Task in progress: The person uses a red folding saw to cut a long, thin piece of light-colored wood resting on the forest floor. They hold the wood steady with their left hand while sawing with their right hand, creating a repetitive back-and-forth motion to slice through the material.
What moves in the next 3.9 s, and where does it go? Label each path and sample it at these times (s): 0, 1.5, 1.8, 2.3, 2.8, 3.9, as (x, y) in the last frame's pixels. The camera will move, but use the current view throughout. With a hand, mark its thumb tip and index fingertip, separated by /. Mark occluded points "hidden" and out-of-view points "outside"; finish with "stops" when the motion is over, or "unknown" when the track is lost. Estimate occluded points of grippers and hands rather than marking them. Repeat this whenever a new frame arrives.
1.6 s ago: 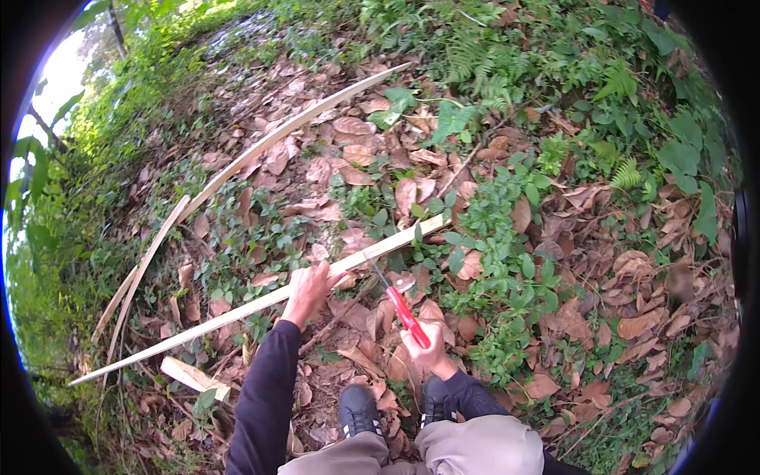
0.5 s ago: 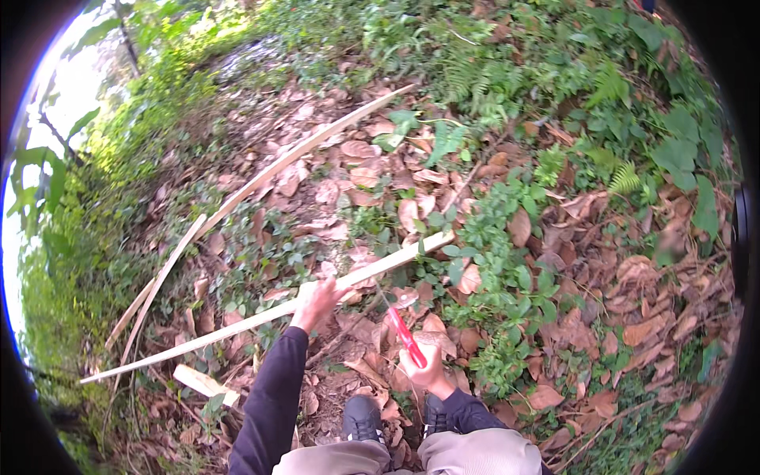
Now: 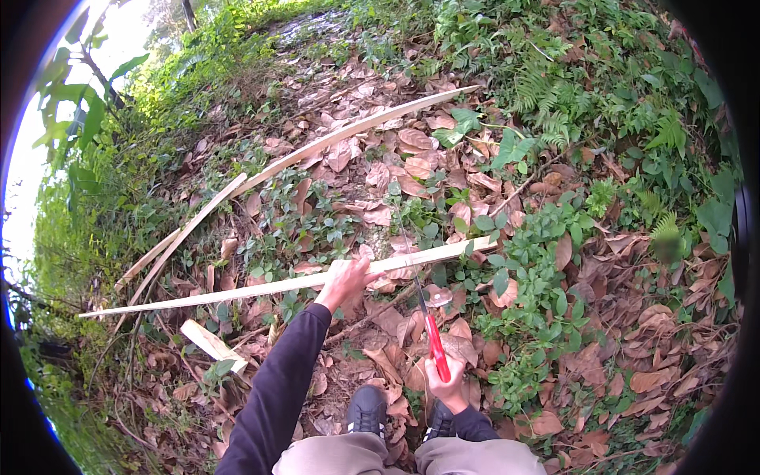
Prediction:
red-handled hand saw: (429, 317) (433, 308) (437, 332) (441, 340) (443, 336) (442, 346)
right hand: (429, 359)/(434, 369) (434, 343)/(438, 344) (438, 365)/(440, 373) (443, 373)/(444, 381) (443, 371)/(443, 376) (444, 384)/(446, 391)

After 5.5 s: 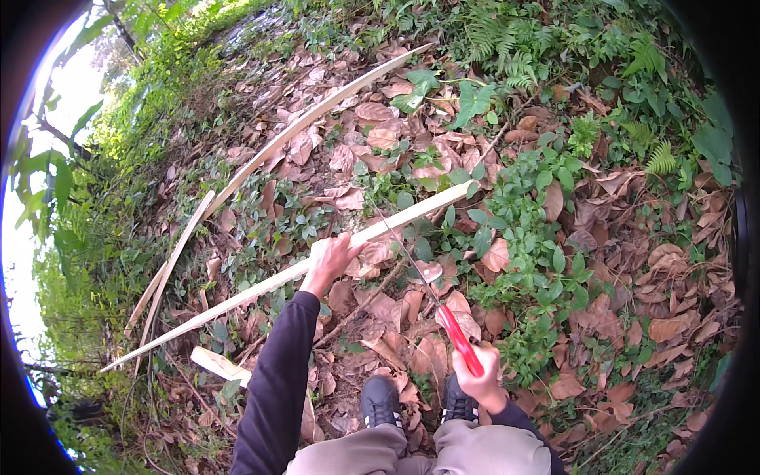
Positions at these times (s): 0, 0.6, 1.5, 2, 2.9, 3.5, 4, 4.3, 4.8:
red-handled hand saw: (443, 310) (390, 235) (400, 258) (407, 256) (430, 277) (423, 283) (408, 296) (405, 300) (408, 290)
long straight pale wood strip: (294, 272) (281, 273) (287, 274) (280, 275) (306, 293) (305, 292) (295, 298) stops
left hand: (365, 243)/(344, 247) (347, 236)/(327, 242) (358, 247)/(334, 249) (350, 238)/(326, 244) (384, 270)/(362, 271) (378, 270)/(356, 272) (361, 275)/(341, 278) stops
right hand: (456, 354)/(460, 363) (409, 274)/(416, 286) (414, 310)/(418, 316) (423, 305)/(429, 316) (442, 319)/(442, 324) (431, 326)/(435, 334) (416, 335)/(421, 343) (414, 344)/(419, 351) (417, 329)/(421, 337)

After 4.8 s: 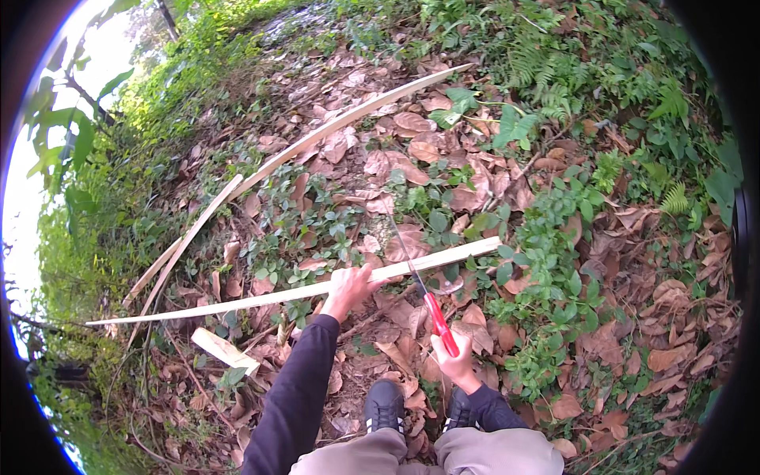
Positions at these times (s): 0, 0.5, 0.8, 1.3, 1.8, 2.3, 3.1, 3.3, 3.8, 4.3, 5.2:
red-handled hand saw: (430, 298) (436, 293) (450, 291) (432, 295) (431, 301) (432, 300) (400, 314) (400, 315) (404, 305) (407, 309) (406, 299)
long straight pale wood strip: (311, 290) (297, 285) (285, 298) (260, 314) (288, 304) (282, 312) (288, 292) (290, 293) (294, 291) (298, 288) (303, 278)
left hand: (386, 280)/(365, 277) (373, 275)/(345, 275) (382, 275)/(353, 276) (339, 288)/(323, 298) (334, 286)/(320, 297) (344, 306)/(322, 302) (324, 293)/(303, 291) (322, 283)/(303, 293) (326, 284)/(302, 295) (326, 286)/(310, 278) (371, 273)/(352, 274)
right hand: (434, 337)/(437, 345) (444, 338)/(449, 347) (462, 339)/(464, 350) (447, 337)/(457, 342) (440, 340)/(440, 349) (442, 333)/(442, 341) (394, 366)/(402, 358) (396, 351)/(405, 356) (401, 342)/(404, 348) (403, 350)/(407, 358) (404, 339)/(406, 349)

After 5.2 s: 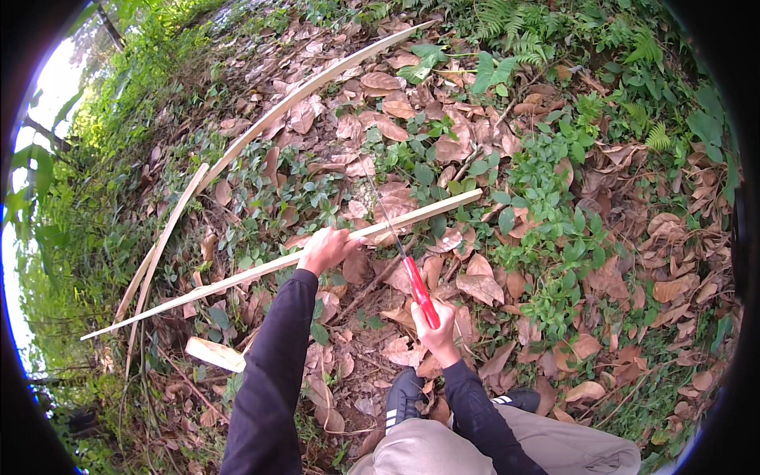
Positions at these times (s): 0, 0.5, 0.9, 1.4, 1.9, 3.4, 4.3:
red-handled hand saw: (408, 260) (406, 254) (409, 250) (404, 261) (409, 271) (431, 318) (435, 325)
left hand: (363, 240)/(342, 245) (363, 237)/(339, 245) (365, 239)/(340, 245) (362, 237)/(336, 243) (364, 244)/(341, 247) (362, 244)/(347, 243) (360, 233)/(346, 228)
right hand: (414, 303)/(418, 313) (412, 294)/(417, 305) (419, 291)/(423, 301) (410, 305)/(413, 313) (415, 317)/(419, 322) (438, 358)/(443, 367) (435, 365)/(436, 363)

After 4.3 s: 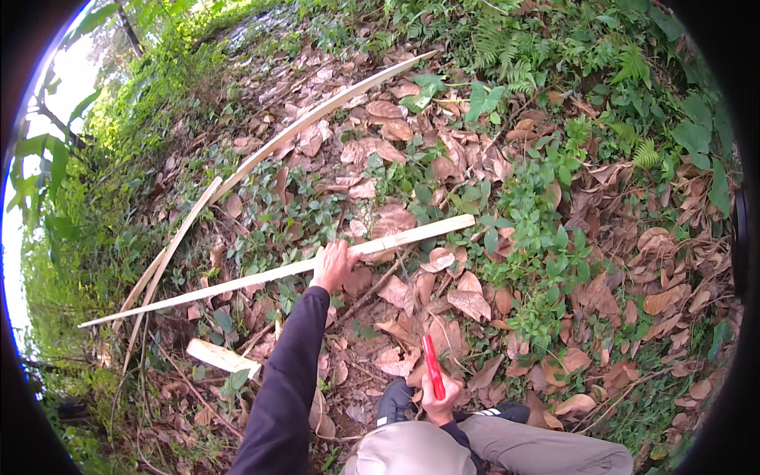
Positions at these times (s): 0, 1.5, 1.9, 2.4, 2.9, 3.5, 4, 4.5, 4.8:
red-handled hand saw: (426, 337) (392, 250) (390, 249) (387, 268) (397, 269) (395, 276) (392, 279) (408, 285) (391, 235)
left hand: (359, 254)/(346, 249) (354, 237)/(341, 255) (355, 238)/(342, 257) (351, 236)/(340, 254) (363, 241)/(341, 256) (365, 245)/(341, 258) (363, 247)/(337, 261) (363, 242)/(337, 256) (366, 241)/(340, 255)
right hand: (425, 375)/(427, 373) (396, 288)/(403, 299) (395, 289)/(401, 298) (391, 310)/(397, 318) (403, 311)/(408, 319) (399, 318)/(402, 324) (397, 322)/(400, 326) (409, 331)/(413, 338) (395, 275)/(398, 282)

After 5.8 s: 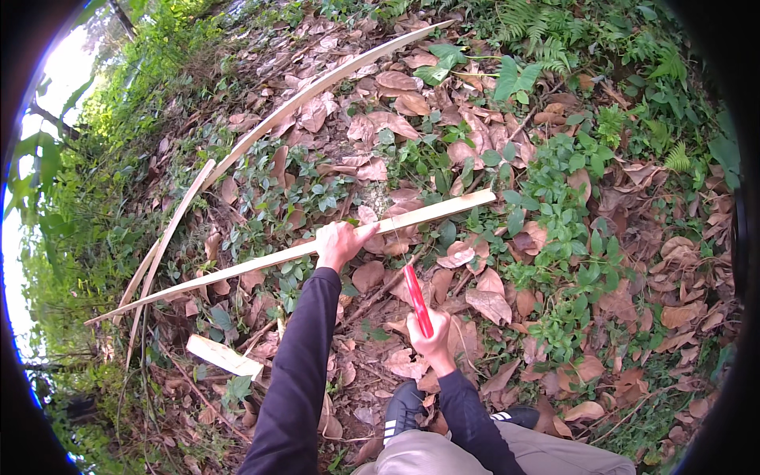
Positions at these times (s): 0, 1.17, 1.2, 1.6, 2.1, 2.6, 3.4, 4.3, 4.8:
red-handled hand saw: (408, 268) (402, 239) (402, 239) (398, 232) (405, 248) (405, 254) (408, 302) (417, 304) (423, 317)
right hand: (412, 314)/(417, 325) (406, 282)/(409, 288) (406, 282)/(409, 288) (403, 280)/(407, 286) (406, 294)/(412, 305) (408, 298)/(415, 309) (410, 348)/(413, 353) (418, 348)/(425, 359) (423, 363)/(427, 372)

